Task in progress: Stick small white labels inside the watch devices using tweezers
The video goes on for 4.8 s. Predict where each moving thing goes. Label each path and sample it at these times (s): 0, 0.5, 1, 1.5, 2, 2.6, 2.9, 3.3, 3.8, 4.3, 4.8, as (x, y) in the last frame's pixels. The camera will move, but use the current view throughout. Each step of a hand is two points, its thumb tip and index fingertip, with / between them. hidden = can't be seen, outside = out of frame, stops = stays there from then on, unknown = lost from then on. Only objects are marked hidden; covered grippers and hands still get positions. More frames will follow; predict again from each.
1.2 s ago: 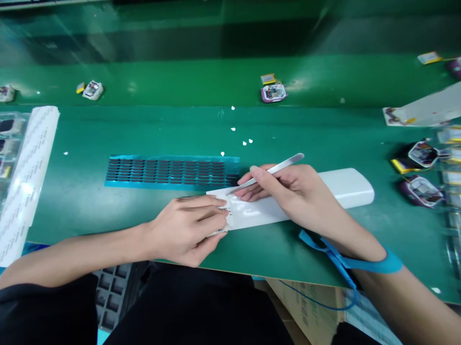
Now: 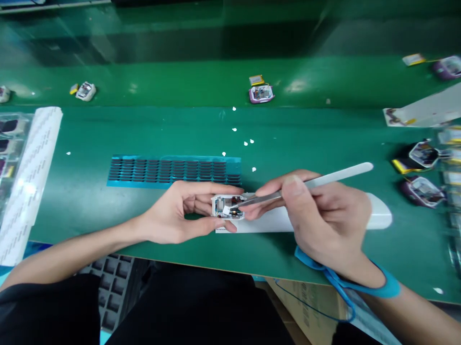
metal tweezers: (303, 186) (290, 186) (289, 185) (286, 194) (290, 178) (282, 180) (303, 180) (297, 197) (310, 256) (268, 244) (260, 249)
white watch device with yellow battery: (227, 207) (228, 210) (228, 210) (224, 213) (218, 192) (223, 193) (223, 192) (170, 128) (220, 195) (204, 177) (205, 180)
small black adhesive strip: hidden hidden hidden hidden hidden hidden (242, 153) (243, 147) (239, 181) (211, 190) (210, 195)
left hand: (228, 229)/(248, 196) (226, 228)/(248, 196) (226, 229)/(248, 196) (225, 216)/(246, 205) (212, 189)/(224, 187) (219, 189)/(228, 188) (218, 189)/(229, 187) (174, 132)/(180, 140) (222, 194)/(216, 196) (215, 181)/(192, 183) (213, 182)/(193, 187)
right hand: (277, 178)/(254, 210) (267, 180)/(246, 203) (264, 177)/(245, 199) (260, 192)/(241, 205) (262, 176)/(253, 184) (255, 180)/(242, 179) (275, 174)/(256, 166) (266, 180)/(258, 163) (272, 218)/(249, 220) (244, 218)/(226, 213) (235, 219)/(223, 217)

